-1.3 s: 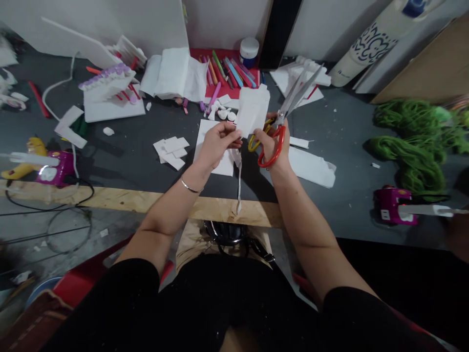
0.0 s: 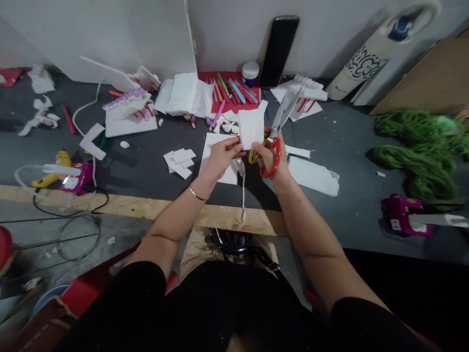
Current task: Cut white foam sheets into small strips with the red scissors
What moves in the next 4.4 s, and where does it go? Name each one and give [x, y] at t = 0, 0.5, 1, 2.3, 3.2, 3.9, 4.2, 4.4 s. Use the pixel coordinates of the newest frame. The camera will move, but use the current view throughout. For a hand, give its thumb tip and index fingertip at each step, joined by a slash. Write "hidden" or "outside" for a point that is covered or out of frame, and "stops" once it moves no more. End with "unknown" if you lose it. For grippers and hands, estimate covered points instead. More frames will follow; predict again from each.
red and yellow scissors: [274, 135] [273, 134] [272, 135] hidden [257, 154] stops
white foam piece: [251, 128] [251, 127] [249, 128] [245, 128] [224, 111] [228, 113] stops
left hand: [243, 145]/[245, 140] [243, 144]/[244, 139] [245, 145]/[242, 143] [241, 142]/[236, 142] [229, 125]/[224, 128] [234, 130]/[229, 133] stops
right hand: [248, 145]/[261, 134] [249, 144]/[258, 130] [245, 147]/[252, 131] unknown

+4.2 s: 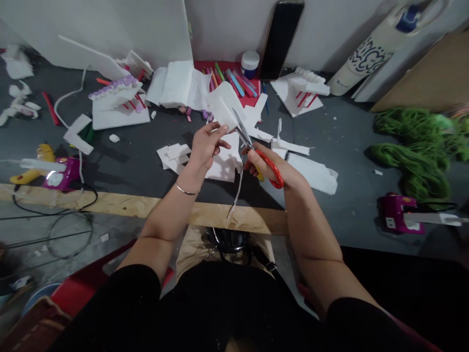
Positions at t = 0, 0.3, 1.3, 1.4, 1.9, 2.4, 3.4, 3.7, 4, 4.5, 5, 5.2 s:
red and yellow scissors: [254, 149] [256, 148] [252, 148] [252, 148] [285, 129] [279, 130] [253, 148] [250, 149] stops
white foam piece: [225, 106] [227, 105] [228, 106] [227, 107] [243, 116] [252, 126] [219, 103] [225, 107] stops
left hand: [231, 124]/[226, 127] [231, 124]/[228, 128] [236, 127]/[229, 129] [235, 127]/[229, 129] [241, 137]/[234, 135] [245, 143]/[239, 142] [223, 114]/[214, 110] [229, 121]/[222, 119] [229, 122]/[224, 123] [228, 122]/[225, 122] stops
right hand: [245, 150]/[242, 159] [246, 147]/[245, 160] [243, 148]/[244, 160] [244, 149]/[243, 161] [259, 138]/[266, 131] [247, 138]/[255, 123] [242, 151]/[246, 161] [237, 153]/[247, 161] [234, 155]/[244, 160] [233, 152]/[247, 160] [232, 150]/[244, 160] [233, 151]/[242, 158]

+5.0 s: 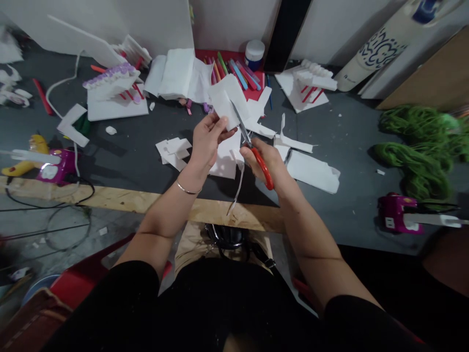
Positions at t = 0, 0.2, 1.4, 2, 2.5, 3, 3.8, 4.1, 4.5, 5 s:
red and yellow scissors: [250, 146] [250, 145] [253, 143] [252, 143] [254, 140] [269, 132] [290, 120] [296, 122] [287, 122] [294, 121]
white foam piece: [228, 101] [228, 100] [234, 104] [236, 106] [233, 105] [211, 98] [235, 125] [251, 136] [251, 132] [257, 129]
left hand: [230, 115]/[226, 112] [233, 115]/[227, 113] [239, 117]/[233, 111] [239, 118]/[236, 120] [231, 116]/[231, 115] [212, 110]/[211, 108] [238, 131]/[236, 131] [240, 146]/[243, 142] [249, 140]/[245, 128] [253, 140]/[246, 121]
right hand: [233, 145]/[246, 156] [234, 147]/[244, 155] [237, 142]/[246, 155] [237, 140]/[247, 155] [251, 132]/[244, 152] unknown

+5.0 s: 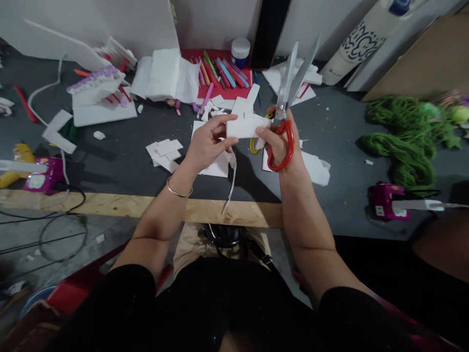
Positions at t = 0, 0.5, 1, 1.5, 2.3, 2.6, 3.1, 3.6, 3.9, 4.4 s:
red and yellow scissors: [281, 117] [279, 119] [256, 138] [247, 144] [247, 143] [248, 142] [267, 125] [270, 127] [260, 131] [265, 129]
white foam piece: [245, 127] [243, 128] [205, 103] [210, 107] [212, 111] [213, 113] [229, 123] [239, 142] [180, 142] [165, 151]
left hand: [241, 138]/[234, 120] [244, 129]/[236, 130] [204, 106]/[203, 114] [210, 108]/[209, 115] [218, 112]/[213, 119] [221, 114]/[217, 121] [235, 123]/[225, 128] [243, 139]/[238, 151] [184, 140]/[180, 148] [155, 143]/[154, 145]
right hand: [250, 128]/[257, 112] [240, 132]/[252, 111] [244, 141]/[245, 140] [232, 145]/[242, 158] [227, 148]/[241, 153] [229, 142]/[244, 153] [240, 131]/[243, 123] [241, 145]/[246, 125] [237, 147]/[245, 133] [243, 140]/[253, 129]

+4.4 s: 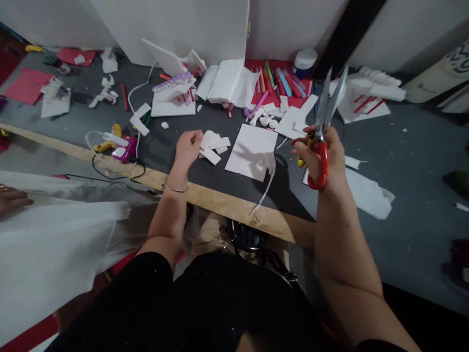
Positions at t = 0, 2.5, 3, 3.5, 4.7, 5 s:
red and yellow scissors: [320, 137] [349, 187] [357, 186] [344, 175] [316, 171] [318, 157]
white foam model with purple trim: [174, 94] [173, 91] hidden hidden [163, 118] [163, 118]
left hand: [204, 135]/[203, 137] [162, 106]/[156, 98] unknown
right hand: [291, 144]/[304, 135] [332, 179]/[343, 183] [336, 181]/[349, 182] [324, 174]/[337, 174] [299, 172]/[310, 172] [306, 160]/[316, 158]

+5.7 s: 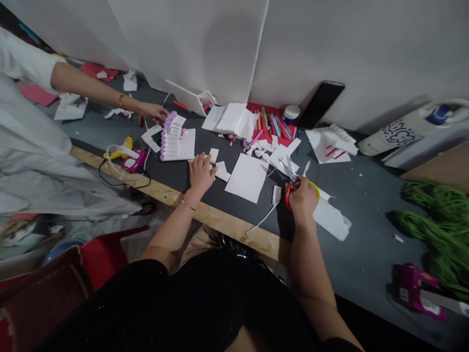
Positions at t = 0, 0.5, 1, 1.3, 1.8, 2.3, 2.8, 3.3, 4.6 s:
red and yellow scissors: [295, 180] [295, 181] [295, 182] [295, 181] [295, 182] [295, 182] [305, 183] stops
white foam model with purple trim: [177, 138] [177, 138] [176, 138] [175, 120] [166, 115] [83, 70] stops
pile of small white foam strips: [216, 164] [226, 169] [223, 169] [223, 169] [223, 169] [223, 169] [229, 168] [225, 167] [221, 164]
left hand: [214, 168]/[211, 157] [223, 170]/[220, 162] [187, 152]/[187, 155] [187, 147]/[187, 152] [181, 141]/[180, 145] [189, 148]/[190, 148] [227, 164]/[226, 154] [221, 169]/[221, 160] [203, 169]/[206, 153]
right hand: [288, 185]/[294, 180] [288, 185]/[294, 180] [288, 186]/[294, 180] [288, 186]/[294, 179] [288, 186]/[294, 180] [289, 186]/[295, 180] [305, 189]/[305, 181] [299, 189]/[304, 181] [297, 188]/[303, 181]

